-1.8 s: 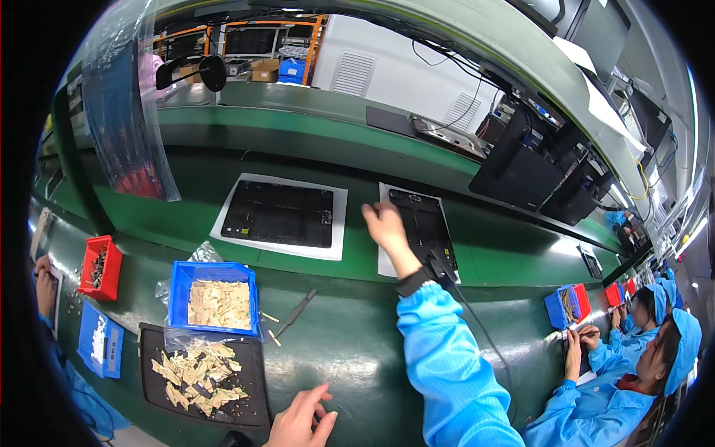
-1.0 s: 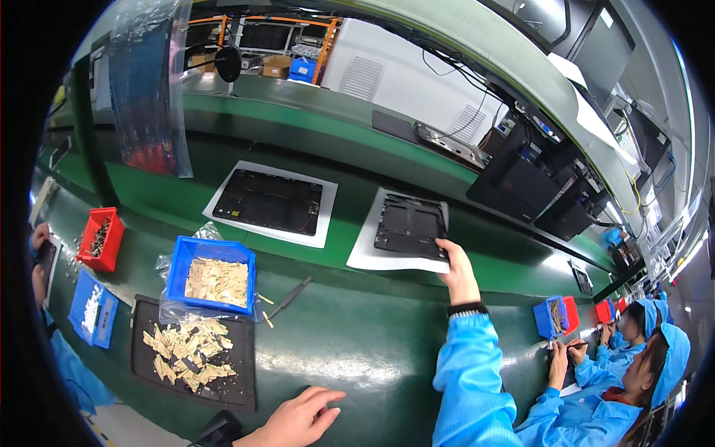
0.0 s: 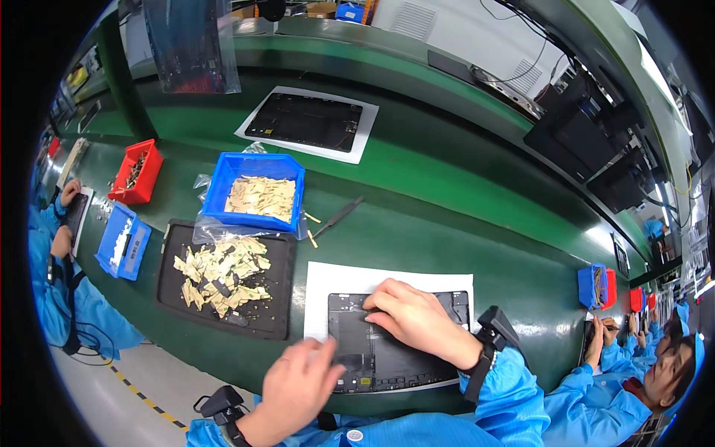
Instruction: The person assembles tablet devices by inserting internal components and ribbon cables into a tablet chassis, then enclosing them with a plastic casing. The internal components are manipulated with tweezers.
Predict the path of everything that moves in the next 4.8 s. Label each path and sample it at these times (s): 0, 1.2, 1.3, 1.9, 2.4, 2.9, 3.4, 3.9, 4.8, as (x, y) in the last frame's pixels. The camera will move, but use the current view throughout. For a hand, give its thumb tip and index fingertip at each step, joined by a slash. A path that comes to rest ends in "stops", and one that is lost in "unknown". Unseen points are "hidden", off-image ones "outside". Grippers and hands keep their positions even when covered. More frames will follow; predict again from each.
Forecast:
small black and gold ribbon cable: hidden hidden hidden hidden hidden (204, 294) (360, 329) (357, 338) (344, 312)
left hand: (342, 372)/(332, 341) (337, 397)/(331, 389) (308, 361)/(306, 358) (231, 265)/(221, 248) (233, 268)/(227, 259) (259, 306)/(267, 300) (349, 340)/(359, 328) (345, 343)/(346, 338) (338, 319)/(337, 301)
right hand: (371, 319)/(372, 308) (339, 319)/(341, 313) (347, 326)/(341, 315) (359, 328)/(357, 324) (359, 326)/(356, 322) (372, 330)/(362, 301) (360, 346)/(359, 346) (364, 340)/(366, 331) (356, 320)/(355, 312)

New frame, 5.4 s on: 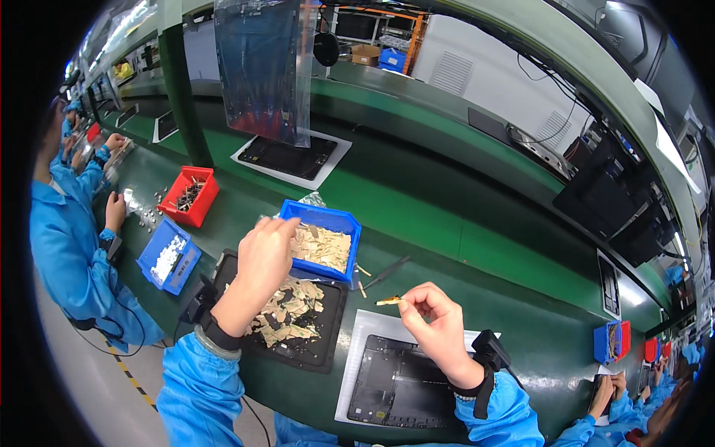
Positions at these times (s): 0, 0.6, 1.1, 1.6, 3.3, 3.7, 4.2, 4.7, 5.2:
small black and gold ribbon cable: (389, 301) (376, 328) (364, 331) (363, 335) (397, 345) stops
left hand: (288, 230)/(292, 225) (364, 335)/(366, 322) (345, 342)/(356, 332) (344, 341)/(350, 334) (371, 366)/(379, 353) stops
right hand: (399, 305)/(400, 304) (378, 330)/(379, 325) (375, 335)/(363, 341) (364, 337)/(358, 340) (406, 346)/(412, 347) (405, 347)/(412, 349) stops

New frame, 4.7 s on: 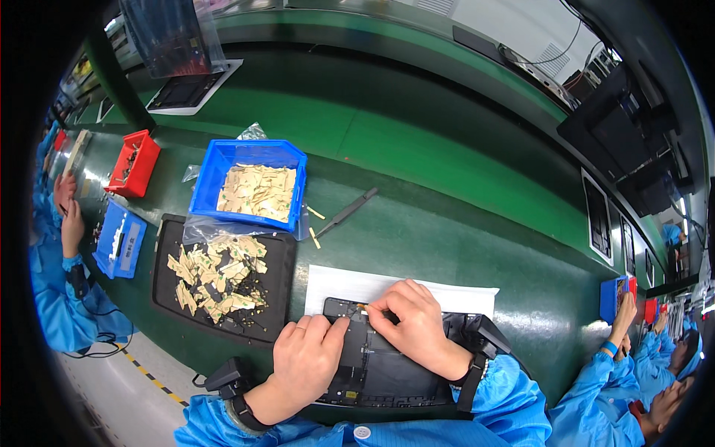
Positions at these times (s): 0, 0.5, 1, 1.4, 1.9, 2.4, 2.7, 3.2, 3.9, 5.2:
black tablet chassis on white foam sheet: (393, 355) (393, 355) (393, 355) (393, 355) (393, 355) (393, 355) (393, 355) (393, 355) (393, 355) (368, 387)
left hand: (337, 335)/(344, 321) (336, 336)/(346, 320) (335, 336)/(350, 311) (331, 334)/(352, 312) (331, 334)/(352, 312) (334, 339)/(368, 312) (337, 340)/(362, 310) (339, 341)/(350, 307) (339, 343)/(342, 330) (349, 291)/(343, 263)
right hand: (371, 310)/(381, 311) (370, 312)/(380, 312) (369, 313)/(379, 313) (376, 309)/(382, 301) (401, 310)/(386, 312) (402, 303)/(390, 304) (403, 302)/(391, 301) (402, 300)/(390, 301) (364, 299)/(368, 294) (375, 293)/(378, 289)

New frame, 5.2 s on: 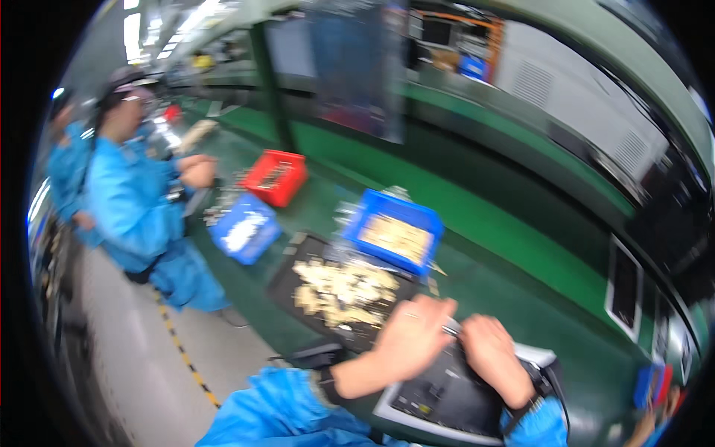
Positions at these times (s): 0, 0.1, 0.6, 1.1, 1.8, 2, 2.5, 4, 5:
black tablet chassis on white foam sheet: (458, 386) (462, 386) (494, 333) (503, 188) stops
black tablet chassis on white foam sheet: (624, 286) (624, 286) (624, 286) (624, 286) (610, 274) (608, 274) (606, 265) (483, 384) (474, 386)
left hand: (444, 330)/(448, 308) (452, 336)/(454, 319) (443, 279)/(440, 260) (485, 350)/(505, 337) (478, 360)/(496, 342) (479, 360)/(496, 342) (492, 358)/(502, 344) (419, 373)/(431, 359) (447, 412)/(450, 417)
right hand: (462, 338)/(465, 335) (470, 342)/(476, 339) (557, 348)/(555, 335) (605, 242)/(611, 240) (618, 301)/(623, 306) (622, 303)/(622, 304) (613, 293)/(611, 297) (535, 401)/(532, 392) (539, 331)/(540, 317)

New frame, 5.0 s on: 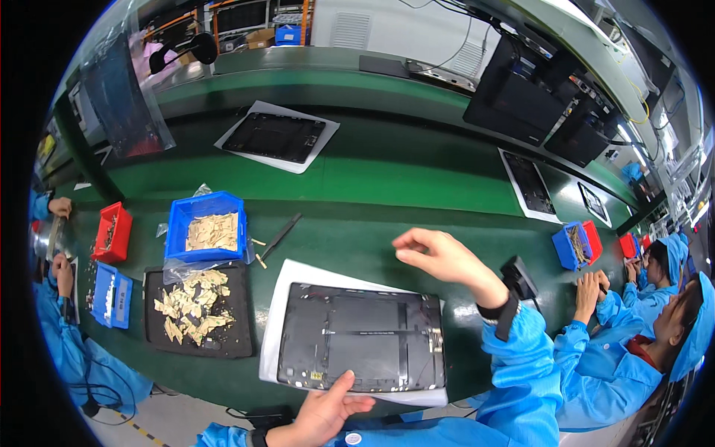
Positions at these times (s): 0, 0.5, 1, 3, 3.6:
left hand: (352, 375)/(364, 378) (342, 403)/(343, 388) (314, 367)/(304, 342) (219, 297)/(212, 289) (238, 333)/(236, 331)
right hand: (397, 256)/(395, 242) (387, 308)/(385, 300) (373, 307)/(382, 306) unknown

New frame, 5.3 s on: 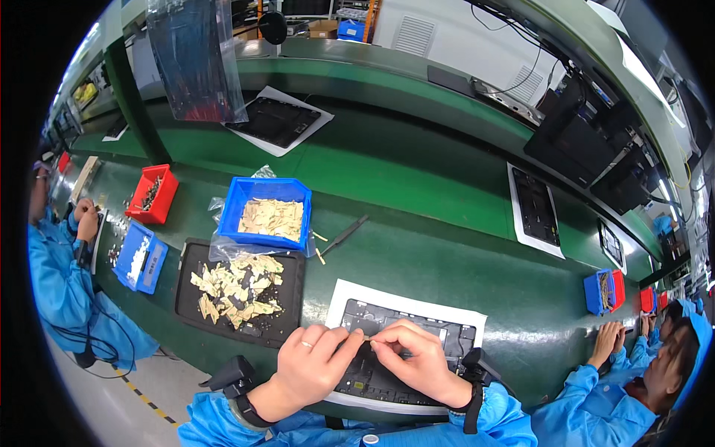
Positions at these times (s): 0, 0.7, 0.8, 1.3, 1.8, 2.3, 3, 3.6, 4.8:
small black and gold ribbon cable: (366, 337) (363, 324) (357, 319) (364, 312) (352, 327) (344, 328) (328, 309) (384, 343) (376, 317)
left hand: (351, 346)/(358, 336) (358, 331)/(356, 322) (337, 310)/(335, 309) (340, 313)/(342, 298) (341, 334)/(340, 325) (329, 351)/(342, 333) (320, 313)/(297, 274) (376, 345)/(364, 316) (348, 334)/(357, 320)
right hand: (374, 347)/(374, 338) (364, 338)/(365, 331) (367, 333)/(368, 325) (374, 322)/(375, 317) (358, 336)/(354, 332) (355, 336)/(350, 343) (312, 224)/(314, 221) (392, 344)/(387, 328) (386, 317)/(390, 316)

